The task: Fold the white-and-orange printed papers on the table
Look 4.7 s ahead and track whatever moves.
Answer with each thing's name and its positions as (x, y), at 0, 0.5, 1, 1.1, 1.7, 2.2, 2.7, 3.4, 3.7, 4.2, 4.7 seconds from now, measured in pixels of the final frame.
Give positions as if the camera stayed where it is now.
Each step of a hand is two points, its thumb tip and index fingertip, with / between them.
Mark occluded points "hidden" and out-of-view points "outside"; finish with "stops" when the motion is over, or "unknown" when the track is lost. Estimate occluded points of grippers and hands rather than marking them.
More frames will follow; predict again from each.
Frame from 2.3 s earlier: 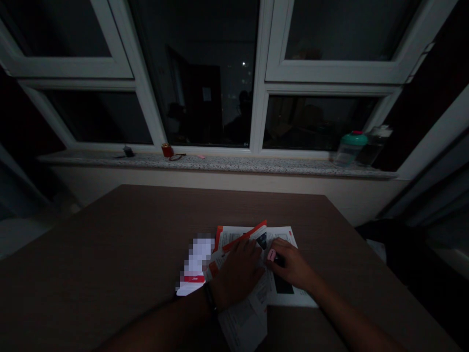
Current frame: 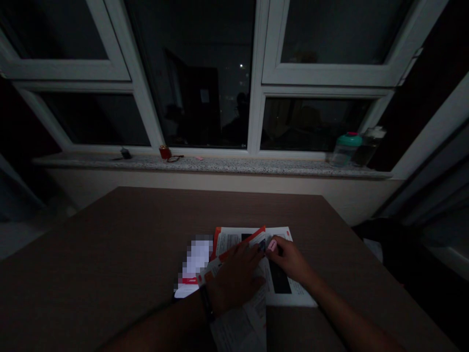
white-and-orange folded printed sheet: (237, 294) (233, 300) (233, 301) (233, 300) (232, 301) (230, 298) (231, 301) (229, 303) (229, 302) (229, 304) (228, 306)
small pink eraser-like tool: (272, 246) (268, 256) (269, 247) (267, 252) (268, 248) (266, 252) (268, 245) (269, 245) (266, 254) (267, 249) (267, 243)
right hand: (268, 251)/(271, 253) (266, 263)/(271, 263) (268, 253)/(270, 255) (267, 258)/(270, 259) (266, 253)/(269, 254) (267, 258)/(266, 256) (266, 250)/(266, 248) (267, 248)/(267, 248) (265, 260)/(265, 258) (266, 254)/(267, 254) (266, 248)/(266, 248)

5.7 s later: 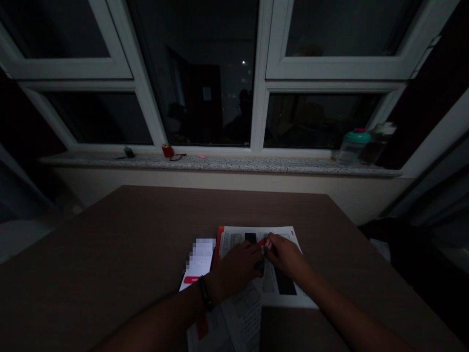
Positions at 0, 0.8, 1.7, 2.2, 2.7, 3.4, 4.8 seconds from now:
left hand: (261, 274)/(265, 260) (260, 277)/(264, 266) (260, 278)/(264, 268) (261, 278)/(266, 266) (260, 281)/(266, 268) (261, 283)/(263, 271) (261, 276)/(271, 254)
right hand: (268, 249)/(267, 246) (268, 255)/(267, 254) (267, 255)/(270, 256) (269, 246)/(270, 246) (268, 249)/(271, 252) (271, 244)/(272, 246) (268, 254)/(267, 253)

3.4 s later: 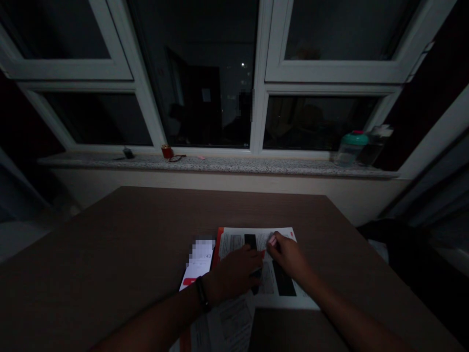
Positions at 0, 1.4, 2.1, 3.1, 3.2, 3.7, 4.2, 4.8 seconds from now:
white-and-orange folded printed sheet: (219, 311) (221, 311) (222, 310) (225, 308) (225, 308) (228, 306) stops
small pink eraser-like tool: (273, 241) (268, 250) (267, 253) (269, 249) (270, 243) (267, 253) (271, 245) (270, 242)
left hand: (260, 284)/(262, 272) (260, 278)/(270, 255) (260, 279)/(270, 256) (260, 278)/(268, 256) (260, 279)/(266, 259) (261, 279)/(268, 255) stops
right hand: (270, 245)/(272, 247) (267, 255)/(267, 254) (268, 259)/(266, 258) (268, 254)/(268, 254) (270, 249)/(269, 249) (267, 259)/(264, 256) (269, 250)/(271, 252) (270, 247)/(270, 248)

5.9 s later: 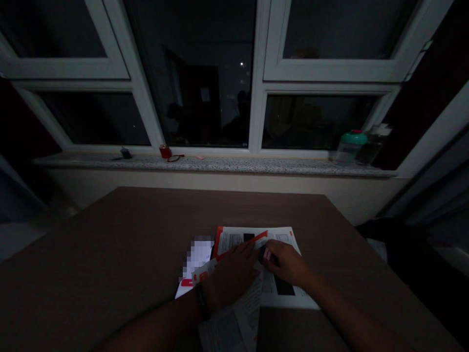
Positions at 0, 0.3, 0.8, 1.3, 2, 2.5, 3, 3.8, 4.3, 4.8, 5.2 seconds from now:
white-and-orange folded printed sheet: (232, 298) (231, 298) (232, 296) (236, 294) (235, 294) (236, 286) (237, 284) (239, 283) (240, 283) (238, 276) (239, 276)
small pink eraser-like tool: (267, 254) (268, 243) (268, 249) (266, 260) (265, 260) (268, 250) (269, 246) (269, 245) (268, 260) (269, 249) (270, 245)
right hand: (267, 259)/(268, 259) (269, 246)/(268, 249) (268, 254)/(267, 255) (267, 264)/(268, 265) (266, 265)/(267, 266) (268, 254)/(270, 256) (269, 251)/(269, 253) (269, 250)/(269, 252) (268, 266)/(269, 267) (269, 253)/(270, 254) (269, 250)/(269, 249)

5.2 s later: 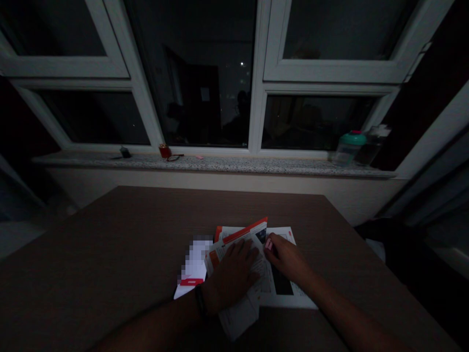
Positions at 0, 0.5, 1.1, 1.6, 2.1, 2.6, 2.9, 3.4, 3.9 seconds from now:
white-and-orange folded printed sheet: (237, 276) (237, 276) (237, 275) (238, 276) (237, 275) (237, 275) (237, 270) (238, 264) (240, 262)
small pink eraser-like tool: (269, 244) (267, 248) (264, 250) (264, 259) (264, 256) (264, 256) (267, 249) (265, 254) (268, 251)
right hand: (268, 250)/(268, 249) (266, 253)/(269, 252) (266, 256)/(262, 249) (264, 265)/(265, 262) (266, 263)/(265, 260) (265, 264)/(265, 262) (266, 254)/(267, 252) (266, 262)/(265, 259) (265, 256)/(267, 256)

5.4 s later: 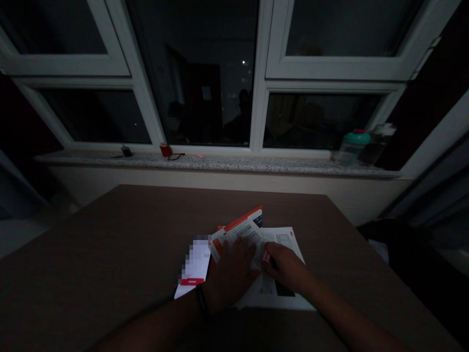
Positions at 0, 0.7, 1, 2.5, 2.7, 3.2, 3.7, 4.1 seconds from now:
white-and-orange folded printed sheet: (238, 255) (237, 254) (237, 253) (251, 252) (249, 255) stops
small pink eraser-like tool: (266, 257) (264, 268) (267, 260) (274, 247) (276, 245) (278, 244) (279, 244) (284, 240)
right hand: (267, 264)/(267, 262) (267, 276)/(266, 273) (267, 267)/(261, 258) (270, 249)/(268, 241) (272, 247)/(272, 245) (273, 246)/(274, 241) (273, 245)/(273, 244) (278, 241)/(277, 239)

